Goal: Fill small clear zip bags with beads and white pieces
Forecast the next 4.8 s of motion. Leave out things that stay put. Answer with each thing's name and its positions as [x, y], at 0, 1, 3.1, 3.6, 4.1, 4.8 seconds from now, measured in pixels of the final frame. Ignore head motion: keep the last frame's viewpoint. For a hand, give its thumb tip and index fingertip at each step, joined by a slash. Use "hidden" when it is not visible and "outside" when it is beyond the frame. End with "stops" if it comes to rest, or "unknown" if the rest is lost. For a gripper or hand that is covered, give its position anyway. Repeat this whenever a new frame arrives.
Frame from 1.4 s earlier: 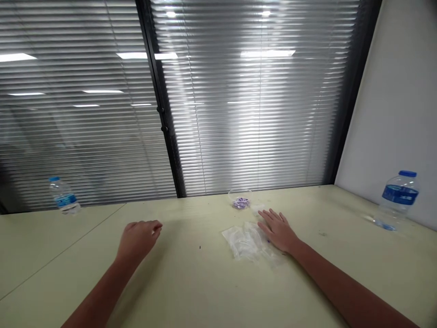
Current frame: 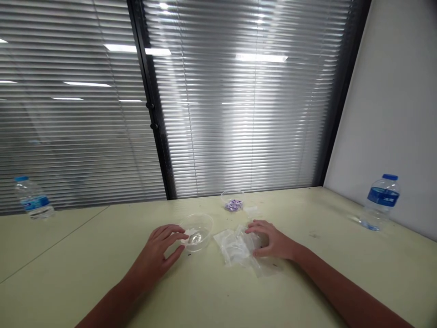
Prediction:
left hand: [183, 246]/[188, 238] [170, 238]/[172, 218] [174, 234]/[175, 221] stops
right hand: [254, 258]/[247, 234] [247, 199]/[246, 191] unknown

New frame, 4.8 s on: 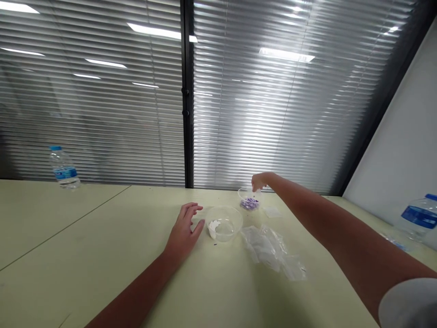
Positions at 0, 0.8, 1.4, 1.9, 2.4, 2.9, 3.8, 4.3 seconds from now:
clear plastic bowl with white pieces: [223, 224] [223, 224] [198, 214] [194, 209] stops
clear plastic bowl with purple beads: [249, 200] [250, 199] [250, 198] [244, 207] [252, 218] [255, 218] [255, 207] [245, 199]
left hand: [202, 219]/[203, 210] [207, 225]/[210, 214] [194, 218]/[197, 210] [235, 216]/[232, 199] [236, 215]/[240, 210] [239, 214]/[241, 213] [253, 244]/[253, 246] [251, 242]/[256, 235]
right hand: [253, 190]/[256, 189] [254, 189]/[258, 194] [256, 187]/[257, 192] [246, 196]/[250, 202] [250, 204]/[255, 212] [248, 203]/[256, 211] [261, 190]/[262, 194] [267, 204]/[273, 205]

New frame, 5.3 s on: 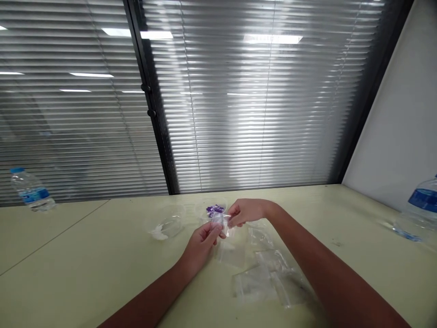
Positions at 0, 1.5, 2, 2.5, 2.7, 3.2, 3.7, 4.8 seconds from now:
small clear zip bag: [221, 224] [214, 226] [220, 196] [218, 198] [217, 199] [216, 199] [217, 197] [238, 219]
left hand: [222, 228]/[223, 236] [213, 223]/[212, 223] [209, 219]/[202, 207] [222, 208]/[216, 192] [221, 208]/[216, 198] [222, 207]/[213, 200] [221, 204]/[214, 194] unknown
right hand: [231, 226]/[236, 228] [221, 228]/[222, 234] [224, 199]/[227, 203] [220, 202]/[227, 206] [218, 204]/[223, 207] [222, 195]/[226, 203] [226, 192]/[228, 199] [235, 205]/[239, 212]

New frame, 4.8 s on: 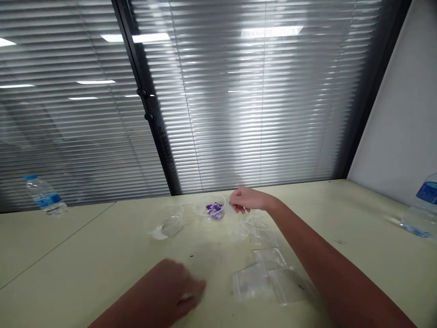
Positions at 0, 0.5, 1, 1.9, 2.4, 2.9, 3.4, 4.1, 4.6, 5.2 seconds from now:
small clear zip bag: [236, 219] [225, 226] [227, 233] stops
small clear zip bag: [287, 285] [287, 285] [287, 285] [290, 269] [209, 212] [210, 205] [218, 198] [214, 207] [212, 213] [210, 214]
right hand: [232, 204]/[237, 211] [234, 219]/[241, 215] [321, 322]/[300, 274] [298, 254]/[302, 265] [207, 200]/[212, 203] [211, 204]/[214, 208] [218, 199]/[219, 198] [214, 218]/[211, 214] [212, 217]/[217, 224] [216, 228]/[205, 209]

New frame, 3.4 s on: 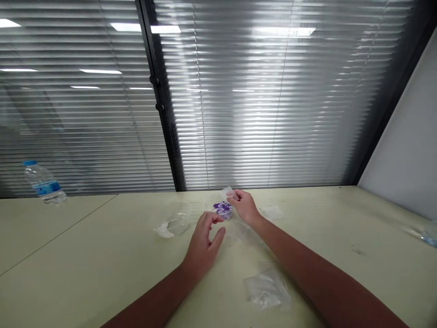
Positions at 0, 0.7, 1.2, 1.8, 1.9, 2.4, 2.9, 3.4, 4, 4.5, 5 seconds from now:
small clear zip bag: [227, 196] [225, 206] [223, 211] [221, 212] [221, 212] [222, 210] [222, 208] [232, 191] hidden hidden hidden
left hand: [222, 228]/[223, 223] [221, 223]/[218, 233] [220, 222]/[220, 225] [212, 218]/[212, 227] [212, 219]/[212, 227] [213, 217]/[212, 228] [214, 214]/[211, 224] [218, 221]/[220, 218] [232, 238]/[232, 241] [232, 240]/[234, 243] [235, 244]/[237, 247]
right hand: [227, 197]/[228, 197] [226, 218]/[221, 212] [223, 215]/[228, 223] [229, 228]/[215, 207] [224, 226]/[213, 204] [217, 226]/[212, 206] [216, 223]/[212, 205] [224, 199]/[227, 191] [229, 200]/[230, 200] [213, 219]/[216, 211] [219, 211]/[219, 211]

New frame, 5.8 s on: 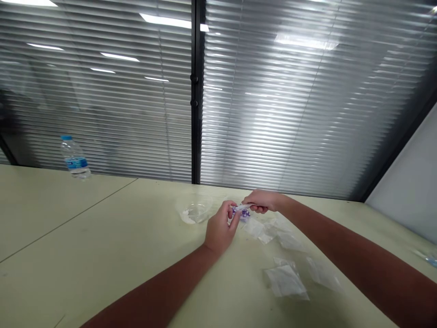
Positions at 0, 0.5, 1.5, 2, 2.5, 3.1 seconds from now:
left hand: [238, 213]/[235, 210] [238, 211]/[237, 209] [238, 212]/[237, 213] [231, 206]/[230, 210] stops
right hand: [242, 205]/[253, 206] [243, 200]/[254, 207] [243, 202]/[248, 211] [248, 205]/[246, 204] [243, 205]/[244, 206] [250, 202]/[245, 198]

